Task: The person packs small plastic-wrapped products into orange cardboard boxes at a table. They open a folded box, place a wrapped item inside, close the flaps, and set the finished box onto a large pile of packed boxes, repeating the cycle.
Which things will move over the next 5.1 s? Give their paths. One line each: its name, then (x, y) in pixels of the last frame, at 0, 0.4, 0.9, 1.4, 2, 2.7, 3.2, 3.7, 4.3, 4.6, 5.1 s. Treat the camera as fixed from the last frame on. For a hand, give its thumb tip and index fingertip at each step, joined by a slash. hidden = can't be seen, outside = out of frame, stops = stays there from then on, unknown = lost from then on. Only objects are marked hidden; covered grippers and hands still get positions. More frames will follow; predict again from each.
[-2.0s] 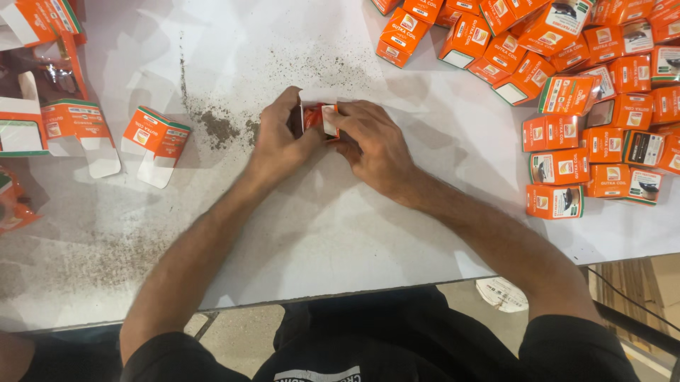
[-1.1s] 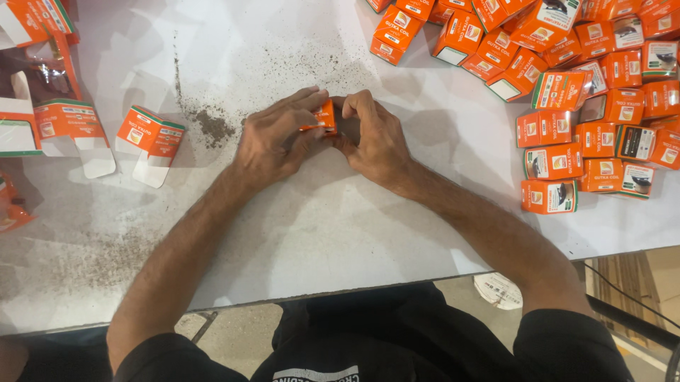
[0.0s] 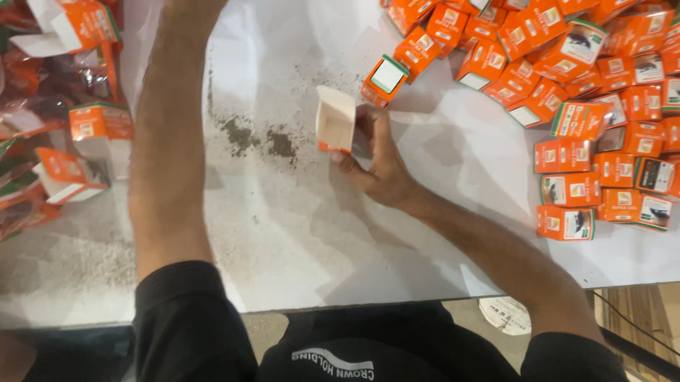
orange cardboard box: (336, 123) (267, 172) (280, 146) (296, 126) (299, 126) (301, 130) (354, 45) (346, 49) stops
orange cardboard box: hidden hidden hidden hidden hidden hidden hidden (292, 113) (305, 111) (315, 132) (296, 113)
plastic-wrapped product: hidden (222, 107) (275, 147) (300, 131) hidden hidden hidden hidden hidden hidden hidden
plastic-wrapped product: hidden hidden hidden hidden hidden hidden hidden hidden (256, 88) (305, 114) (298, 119)
left hand: (214, 30)/(217, 1) (225, 105)/(211, 89) (288, 157)/(270, 139) (293, 114)/(296, 111) (290, 128)/(295, 111) (302, 167)/(293, 146) unknown
right hand: (331, 156)/(350, 114) (270, 198)/(275, 161) (285, 169)/(288, 127) (305, 153)/(314, 112) (310, 150)/(312, 122) (306, 152)/(306, 108) (343, 67)/(364, 23) (286, 137)/(295, 92) (306, 147)/(316, 97) (309, 137)/(309, 105) (309, 146)/(313, 95)

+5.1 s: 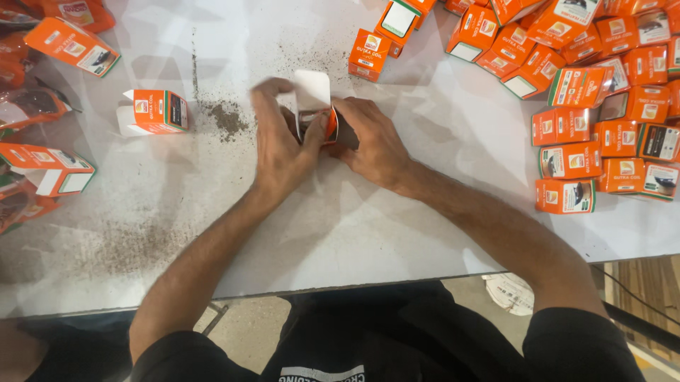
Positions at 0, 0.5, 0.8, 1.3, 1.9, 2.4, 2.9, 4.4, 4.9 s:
orange cardboard box: (157, 111) (157, 111) (157, 111) (157, 111) (157, 111) (313, 106) (311, 109) (300, 126) (304, 130)
plastic-wrapped product: hidden hidden hidden hidden hidden hidden (181, 37) (297, 127) hidden
left hand: (315, 118)/(304, 97) (294, 125)/(303, 115) (295, 116)/(300, 115) (319, 143)/(313, 125) (297, 151)/(281, 121) (264, 101)/(273, 55) (179, 32)/(175, 15) (290, 135)/(299, 120) (303, 145)/(307, 118)
right hand: (329, 151)/(333, 101) (320, 151)/(320, 120) (322, 148)/(325, 127) (327, 143)/(338, 110) (322, 127)/(325, 88) (305, 133)/(312, 77) (310, 137)/(316, 86) (318, 150)/(304, 116) (321, 148)/(322, 124)

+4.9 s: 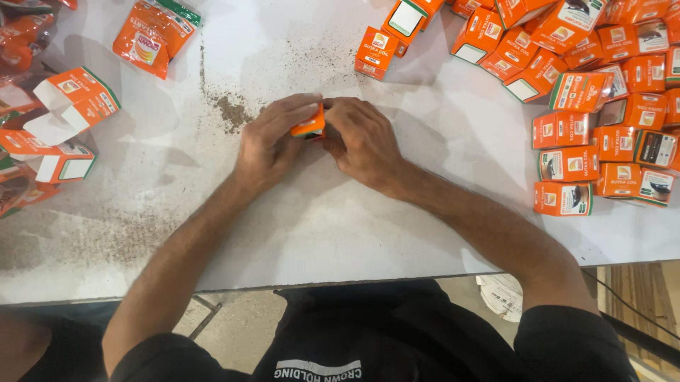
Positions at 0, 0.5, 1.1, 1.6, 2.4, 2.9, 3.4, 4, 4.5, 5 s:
orange cardboard box: (309, 121) (308, 118) (335, 76) (373, 31) stops
orange cardboard box: hidden hidden hidden (287, 20) (323, 103) (316, 106) (311, 108) (318, 115) (321, 116) (323, 112)
plastic-wrapped product: (155, 35) (155, 35) (155, 35) (155, 35) (260, 106) (317, 109) (308, 104) hidden hidden hidden
left hand: (307, 135)/(313, 108) (308, 129)/(302, 123) (282, 120)/(268, 99) (288, 54)/(296, 31) (272, 114)/(266, 114) (323, 117)/(318, 106) (311, 100)/(305, 97) (315, 122)/(325, 103) (322, 137)/(313, 128) (328, 138)/(319, 121)
right hand: (325, 141)/(328, 115) (318, 138)/(321, 108) (340, 88)/(343, 49) (317, 123)/(347, 59) (319, 138)/(338, 107) (324, 141)/(327, 102) (324, 133)/(321, 103) (328, 133)/(340, 107) (333, 132)/(336, 95) (326, 131)/(332, 85)

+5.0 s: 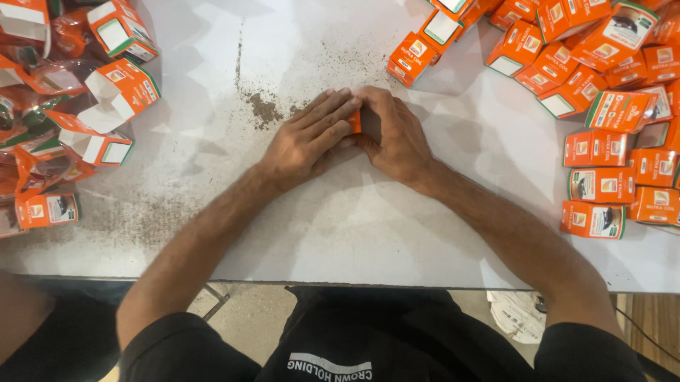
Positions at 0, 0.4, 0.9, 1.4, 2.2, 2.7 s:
orange cardboard box: (350, 120) (379, 72) (368, 48) stops
orange cardboard box: (121, 91) (121, 91) (327, 125) (336, 118) stops
plastic-wrapped product: hidden hidden hidden (263, 2) (330, 122) (327, 123)
left hand: (352, 145)/(345, 128) (241, 126)/(216, 93) (302, 88)/(313, 72) (271, 15)/outside (330, 120)/(327, 110) (318, 127)/(325, 111)
right hand: (351, 138)/(361, 94) (369, 86)/(369, 48) (330, 151)/(338, 83) (338, 143)/(344, 99) (342, 149)/(347, 101) (339, 146)/(336, 112)

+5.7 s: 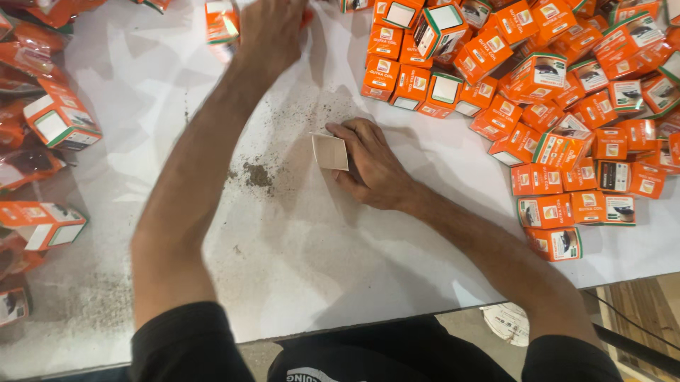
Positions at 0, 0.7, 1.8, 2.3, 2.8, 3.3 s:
orange cardboard box: (330, 154) (313, 167) (311, 171) (312, 170) (331, 141) hidden
plastic-wrapped product: (303, 18) (311, 167) hidden hidden hidden hidden
left hand: (293, 38)/(297, 13) (317, 183)/(313, 168) (304, 162)/(306, 161) (316, 186)/(311, 172) (278, 165)/(271, 137) (300, 177)/(309, 169)
right hand: (333, 174)/(334, 128) (329, 194)/(326, 156) (321, 193)/(320, 170) (330, 188)/(334, 163) (332, 148)/(332, 114) (323, 162)/(304, 154)

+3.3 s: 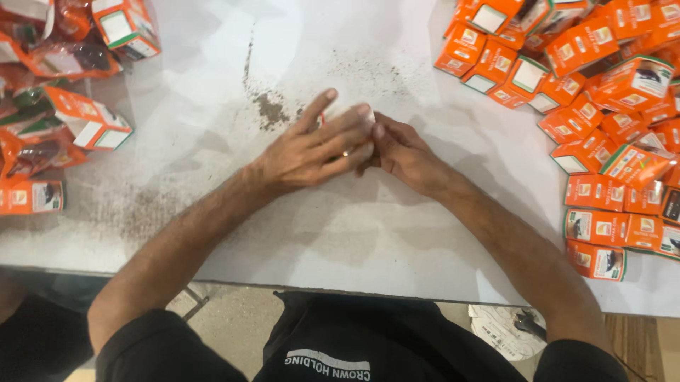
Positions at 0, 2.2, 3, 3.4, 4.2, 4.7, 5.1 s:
orange cardboard box: (348, 127) (344, 119) (376, 135) (365, 141) (358, 144) (360, 148) (361, 155)
plastic-wrapped product: hidden hidden (338, 96) (368, 138) (360, 147) hidden hidden
left hand: (346, 141)/(359, 134) (239, 65)/(224, 14) (330, 104)/(335, 82) (363, 164)/(373, 156) (355, 140)/(355, 129) (353, 140)/(357, 138) (357, 175)/(365, 148)
right hand: (376, 129)/(354, 119) (348, 153)/(353, 122) (378, 163)/(392, 123) (372, 178)/(372, 140) (364, 176)/(382, 133) (366, 171)/(372, 146) (374, 171)/(382, 149)

